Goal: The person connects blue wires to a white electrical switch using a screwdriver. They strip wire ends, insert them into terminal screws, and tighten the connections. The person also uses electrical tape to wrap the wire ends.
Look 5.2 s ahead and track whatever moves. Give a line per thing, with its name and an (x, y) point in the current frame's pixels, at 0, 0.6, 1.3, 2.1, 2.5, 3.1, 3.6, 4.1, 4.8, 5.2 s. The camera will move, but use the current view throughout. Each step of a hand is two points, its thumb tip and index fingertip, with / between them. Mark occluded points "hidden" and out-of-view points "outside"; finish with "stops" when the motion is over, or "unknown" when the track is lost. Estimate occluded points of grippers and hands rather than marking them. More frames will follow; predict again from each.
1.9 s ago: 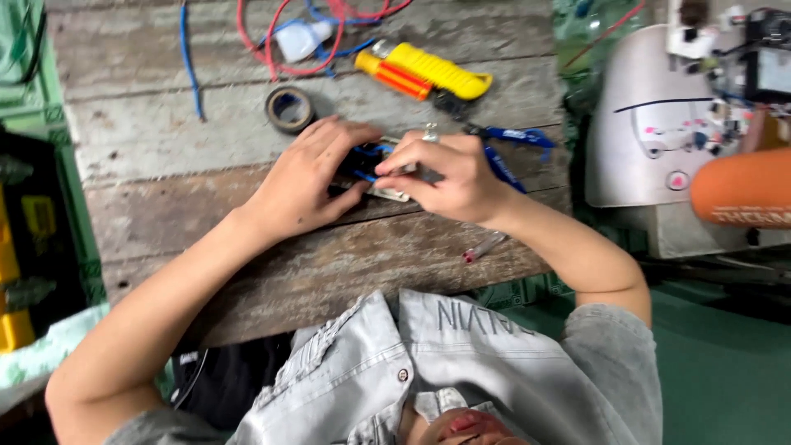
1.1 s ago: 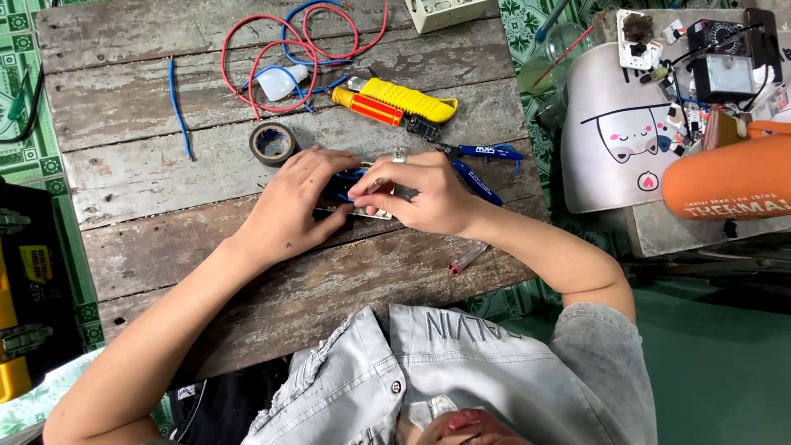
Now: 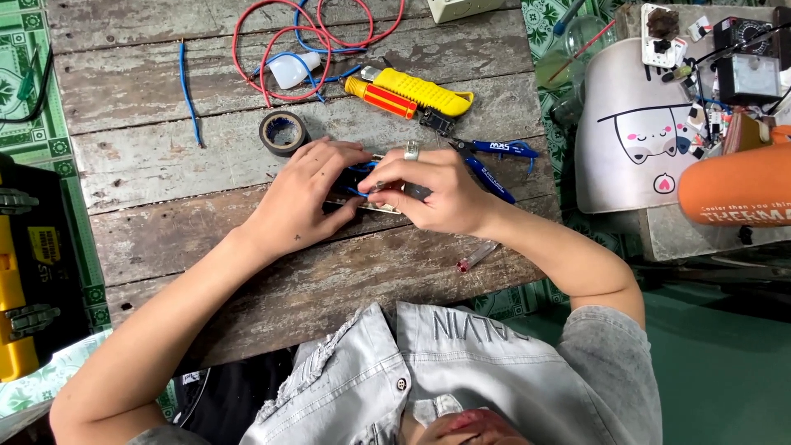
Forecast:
thin grey metal screwdriver: (408, 189) (399, 185) (399, 190) (401, 191) (400, 189) (396, 192) (398, 186) (396, 186) (392, 186) (393, 179)
right hand: (365, 191)/(363, 192) (364, 187)/(361, 190) (361, 209)/(369, 190) (365, 196)/(370, 193) (365, 195)/(365, 194) (362, 206)/(370, 191) (361, 201)/(373, 188) (368, 194)/(368, 192) stops

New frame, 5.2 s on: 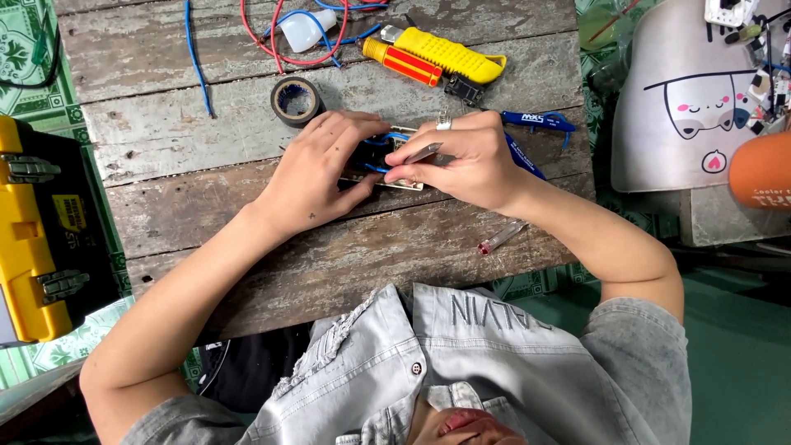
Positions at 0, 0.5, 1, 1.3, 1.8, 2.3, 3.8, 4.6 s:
thin grey metal screwdriver: (417, 156) (421, 164) (415, 164) (455, 121) (442, 86) (413, 111) (465, 151) (450, 151)
left hand: (378, 173)/(387, 129) (376, 173)/(386, 130) (370, 174)/(379, 130) (372, 177)/(381, 131) (372, 165)/(359, 164) (370, 166)/(357, 167) (372, 163)/(377, 152) (366, 162)/(378, 153)
right hand: (388, 169)/(391, 167) (384, 176)/(383, 172) (376, 176)/(388, 166) (416, 154)/(421, 134) (431, 127)/(457, 115) (408, 199)/(424, 123) (458, 157)/(456, 157) (435, 161)/(439, 154)

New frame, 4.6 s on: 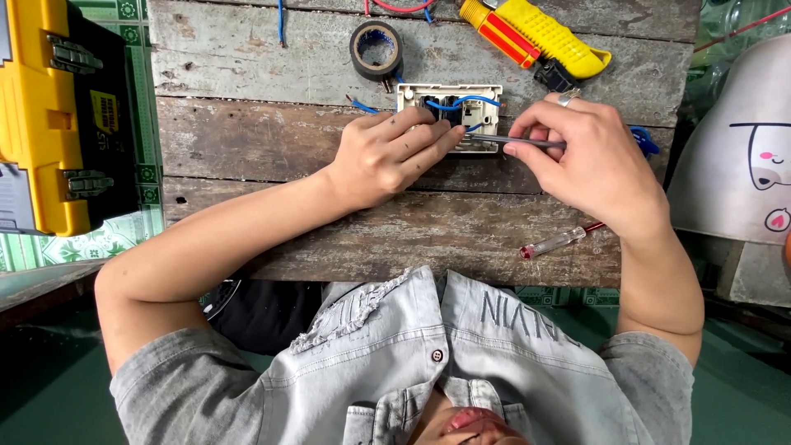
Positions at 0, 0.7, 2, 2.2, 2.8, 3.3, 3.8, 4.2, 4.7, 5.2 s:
left hand: (443, 132)/(460, 126) (441, 131)/(453, 124) (445, 127)/(444, 125) (444, 127)/(442, 124) (445, 126)/(443, 124) (446, 123)/(451, 125) (444, 116)/(453, 119) (448, 116)/(450, 119) (444, 114)/(444, 116) (444, 117)/(443, 117)
right hand: (510, 149)/(515, 142) (488, 145)/(495, 134) (475, 130)/(479, 131) (473, 129)/(480, 129) (476, 128)/(477, 128) (477, 124)/(480, 123) (478, 119)/(483, 126) (480, 123)/(481, 127) (474, 123)/(475, 125) (472, 121)/(474, 126)

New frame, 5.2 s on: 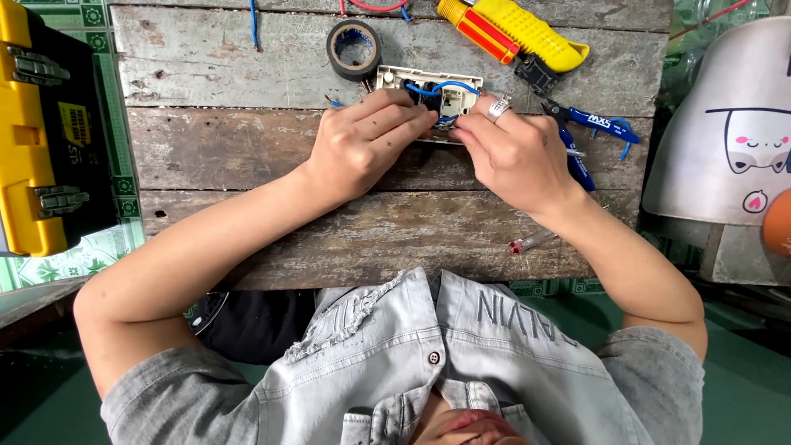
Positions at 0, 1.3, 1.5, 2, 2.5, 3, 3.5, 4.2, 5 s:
white electrical switch with blue wires: (426, 106) (433, 107) (434, 108) (436, 114) (443, 119) stops
thin grey metal screwdriver: (509, 140) (505, 143) (532, 141) (517, 146) (501, 151) stops
left hand: (430, 119)/(428, 119) (432, 118)/(433, 122) (438, 125)/(441, 124) (433, 108)/(436, 90) (434, 140)/(415, 133) (428, 140)/(412, 138) (427, 135)/(425, 126) (432, 135)/(430, 124) (419, 131)/(429, 126)
right hand: (457, 121)/(459, 126) (461, 125)/(461, 130) (466, 133)/(481, 128) (447, 151)/(473, 70) (440, 146)/(477, 93) (452, 136)/(479, 95) (450, 138)/(477, 95) (442, 147)/(477, 94) (437, 154)/(477, 95)

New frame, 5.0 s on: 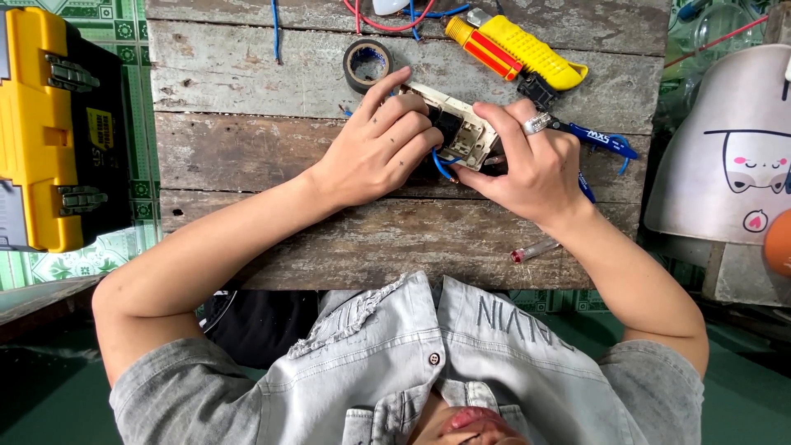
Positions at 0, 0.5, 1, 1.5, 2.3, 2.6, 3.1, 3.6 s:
white electrical switch with blue wires: (450, 126) (450, 126) (449, 127) (448, 130) (448, 145) (450, 147) (442, 148) (455, 144)
left hand: (427, 138)/(436, 134) (436, 146)/(441, 127) (437, 142)/(431, 135) (439, 142)/(431, 137) (411, 166)/(435, 155) (416, 168)/(426, 160) (398, 184)/(422, 165) (412, 166)/(445, 151)
right hand: (443, 162)/(482, 107) (443, 158)/(484, 105) (451, 153)/(483, 108) (448, 151)/(476, 113) (458, 172)/(484, 121) (462, 180)/(489, 121) (454, 159)/(485, 113) (457, 172)/(488, 120)

